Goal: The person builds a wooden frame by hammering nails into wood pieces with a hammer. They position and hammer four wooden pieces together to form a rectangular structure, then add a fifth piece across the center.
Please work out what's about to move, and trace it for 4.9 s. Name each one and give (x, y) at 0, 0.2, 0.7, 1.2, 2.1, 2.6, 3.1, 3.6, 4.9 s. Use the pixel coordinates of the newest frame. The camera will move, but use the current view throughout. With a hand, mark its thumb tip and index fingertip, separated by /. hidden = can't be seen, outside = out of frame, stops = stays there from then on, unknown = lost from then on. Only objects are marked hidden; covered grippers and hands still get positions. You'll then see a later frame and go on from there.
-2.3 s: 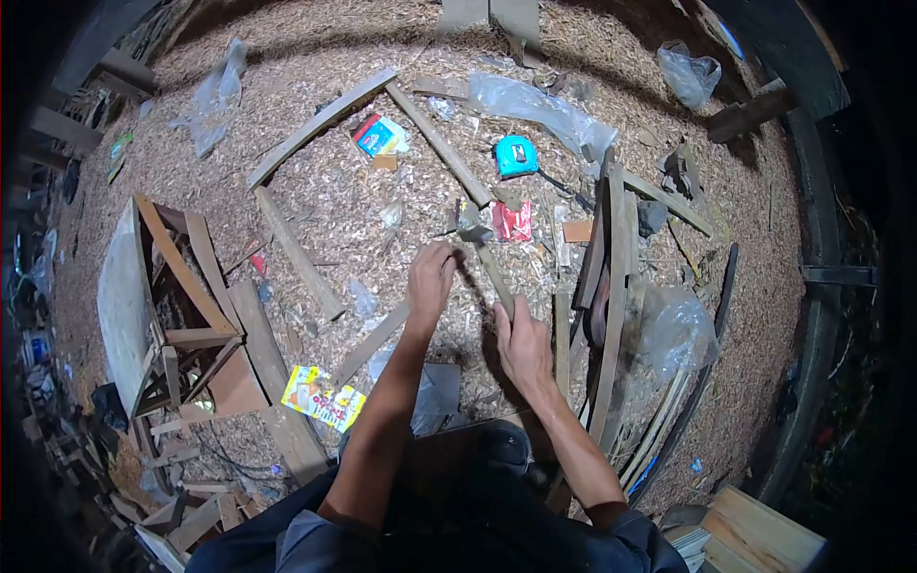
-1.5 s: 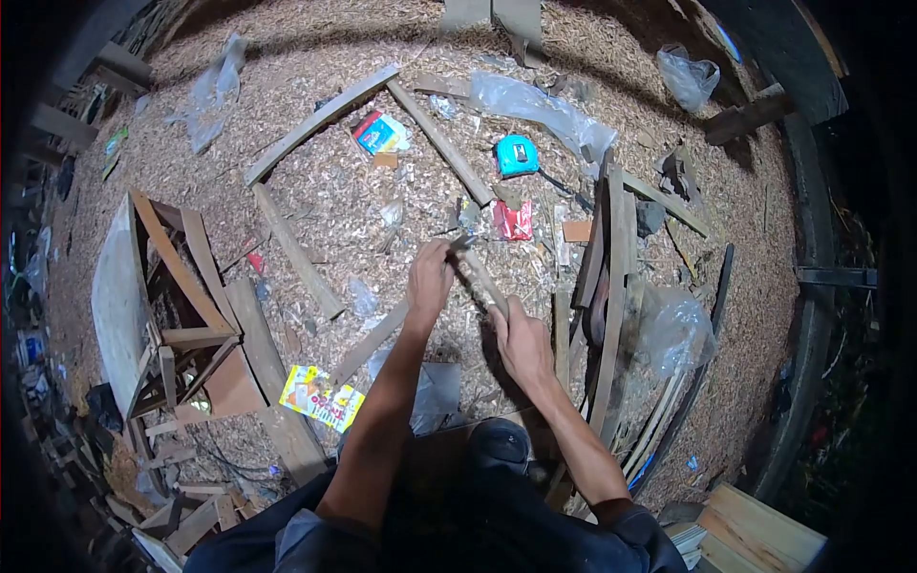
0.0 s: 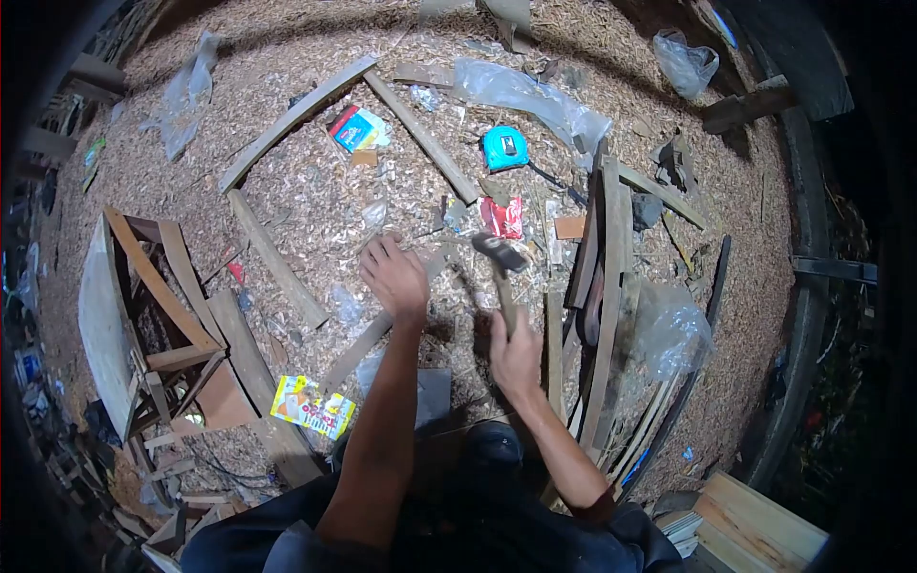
wooden-handled hammer: (503, 284) (482, 282) (479, 290) (472, 286) (477, 281) (479, 280) (471, 286) (486, 289) (467, 276)
left hand: (403, 252)/(394, 239) (404, 252)/(395, 237) (442, 259)/(439, 255) (440, 261)/(437, 257) (438, 261)/(435, 255) (440, 260)/(436, 255) (438, 258)/(428, 248) stops

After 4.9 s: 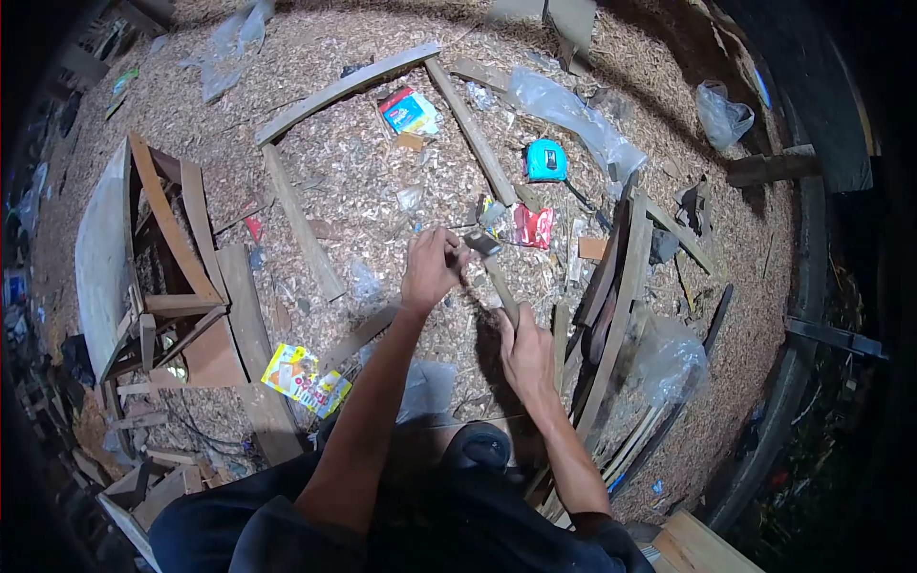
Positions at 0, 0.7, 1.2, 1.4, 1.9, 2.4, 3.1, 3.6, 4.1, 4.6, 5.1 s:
wooden-handled hammer: (496, 275) (499, 281) (507, 302) (492, 293) (495, 291) (499, 294) (492, 293) (497, 288) (526, 303) (496, 291) (498, 288)
left hand: (462, 254)/(453, 244) (442, 244)/(436, 228) (442, 244)/(436, 229) (444, 243)/(436, 228) (444, 242)/(436, 229) (445, 240)/(435, 227) (441, 239)/(437, 225) (433, 235)/(428, 225) stops
right hand: (502, 317)/(515, 312) (509, 318)/(517, 317) (503, 328)/(511, 324) (498, 329)/(509, 326) (501, 326)/(510, 324) (500, 332)/(508, 332) (497, 324)/(506, 322) (502, 327)/(510, 325) (514, 335)/(523, 331) (502, 324)/(508, 322) (506, 318)/(515, 319)

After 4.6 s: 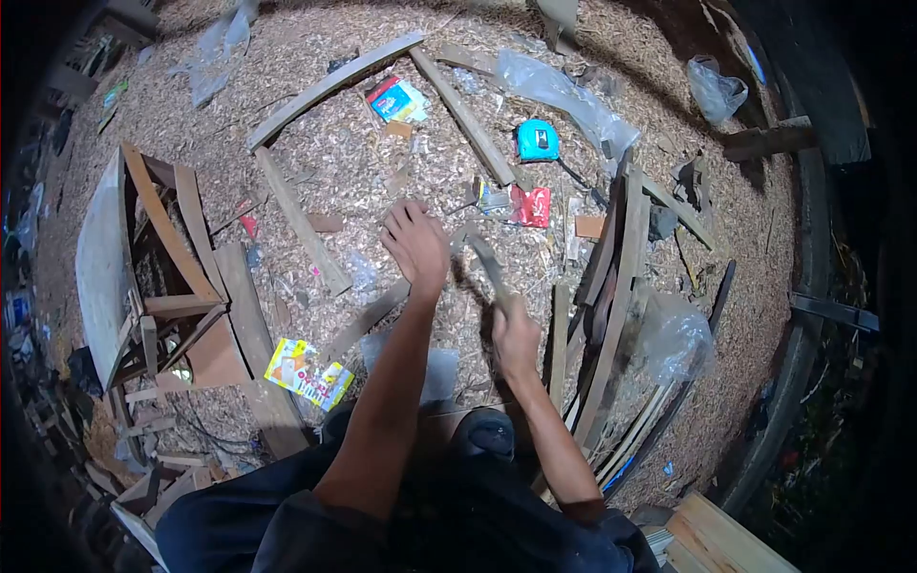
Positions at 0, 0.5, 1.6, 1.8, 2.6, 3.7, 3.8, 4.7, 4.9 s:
wooden-handled hammer: (493, 274) (495, 270) (492, 271) (501, 276) (490, 274) (516, 284) (516, 283) (479, 267) (486, 259)
flat wooden slat: (398, 292) (398, 294) (397, 293) (400, 291) (399, 292) (398, 296) (398, 296) (355, 301) (352, 288)
left hand: (427, 219)/(419, 209) (428, 217)/(420, 206) (427, 219)/(420, 208) (427, 216)/(421, 206) (429, 217)/(422, 206) (457, 256)/(447, 244) (458, 259)/(444, 243) (440, 242)/(431, 231) (439, 235)/(429, 226)

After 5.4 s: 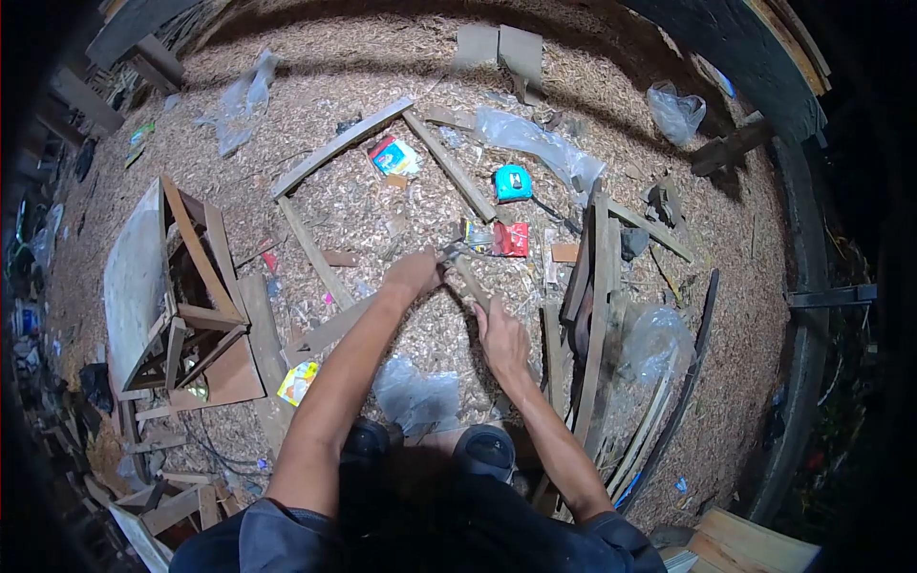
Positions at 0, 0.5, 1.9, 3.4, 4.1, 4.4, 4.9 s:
wooden-handled hammer: (468, 279) (466, 282) (482, 290) (482, 280) (486, 289) (488, 282) (470, 287)
flat wooden slat: (362, 309) (361, 310) (423, 304) (416, 322) stops
left hand: (436, 267)/(424, 259) (434, 274)/(426, 264) (426, 275)/(419, 272) (425, 281)/(415, 275) stops
right hand: (479, 305)/(496, 305) (472, 311)/(491, 312) (485, 317)/(493, 321) (472, 312)/(485, 319) (468, 311)/(478, 316) (477, 306)/(488, 311) (479, 311)/(489, 318)

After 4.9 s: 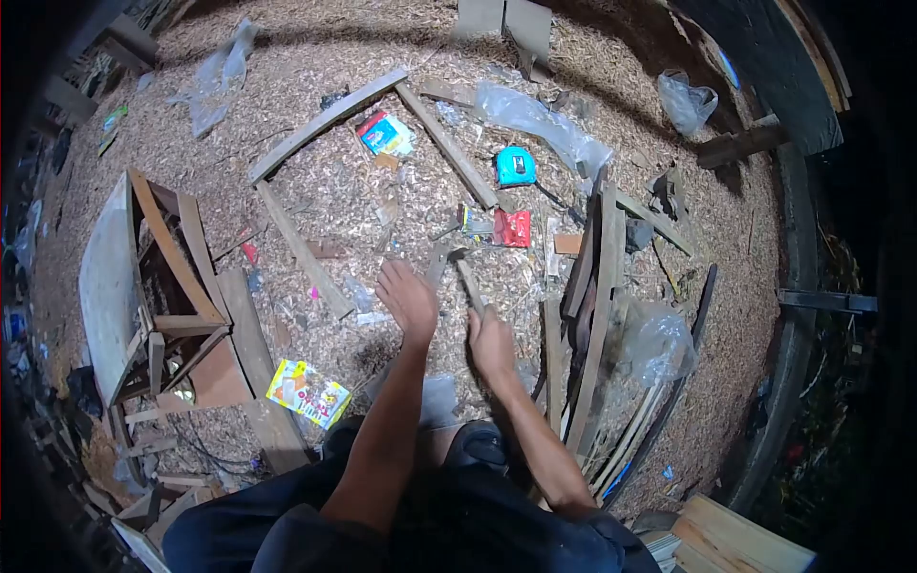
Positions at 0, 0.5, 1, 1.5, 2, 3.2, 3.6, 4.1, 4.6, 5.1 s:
wooden-handled hammer: (468, 282) (479, 274) (472, 284) (459, 292) (500, 292) (461, 320) (469, 314) (466, 316) (470, 312) (461, 290)
left hand: (416, 275)/(404, 269) (416, 271)/(406, 268) (414, 273)/(404, 270) (411, 274)/(403, 269) (412, 272)/(404, 267) (407, 305)/(396, 296) (397, 309)/(391, 305) (398, 303)/(389, 300) stops
right hand: (478, 309)/(489, 315) (474, 314)/(488, 320) (475, 310)/(487, 311) (468, 324)/(481, 325) (482, 320)/(492, 313) (470, 330)/(492, 322) (486, 311)/(508, 301) (480, 314)/(503, 302) (475, 321)/(498, 312) (472, 320)/(479, 313)

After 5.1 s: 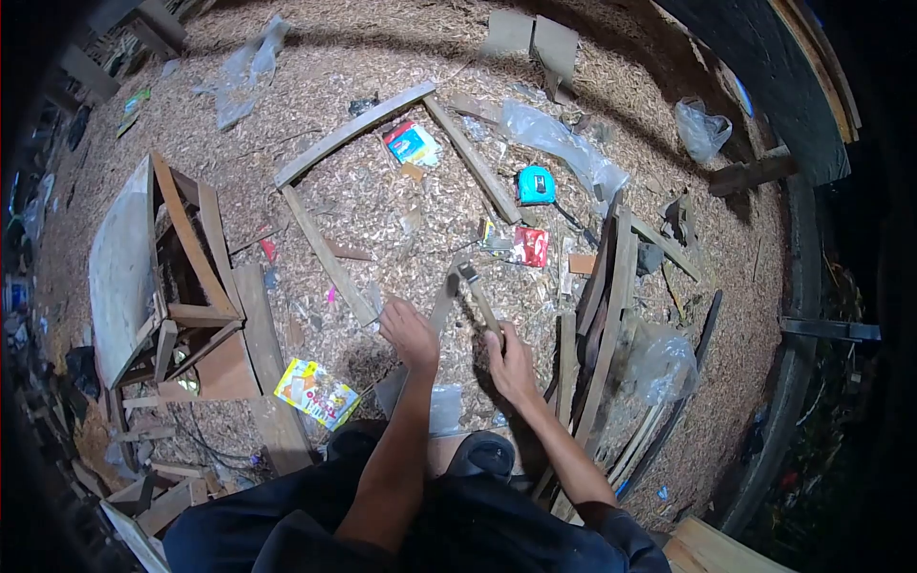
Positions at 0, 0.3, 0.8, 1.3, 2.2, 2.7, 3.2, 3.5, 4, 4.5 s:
wooden-handled hammer: (479, 302) (488, 291) (481, 297) (483, 288) (513, 304) (498, 307) (530, 282) (512, 251) (515, 305) (524, 318)
flat wooden slat: (431, 327) (432, 327) (432, 328) (431, 325) (432, 325) (436, 322) (436, 309) (439, 305) (442, 309) (437, 303)
left hand: (417, 313)/(405, 302) (418, 312)/(401, 299) (418, 310)/(409, 303) (424, 306)/(414, 302) (421, 306)/(413, 301) (452, 302)/(431, 291) (452, 306)/(433, 291) (456, 302)/(434, 296) stops
right hand: (488, 332)/(495, 326) (494, 320)/(500, 320) (493, 322)/(505, 321) (495, 317)/(509, 320) (491, 321)/(505, 323) (498, 335)/(503, 340) (503, 310)/(513, 312) (484, 273)/(493, 275) (508, 346)/(516, 348) (509, 357)/(513, 359)

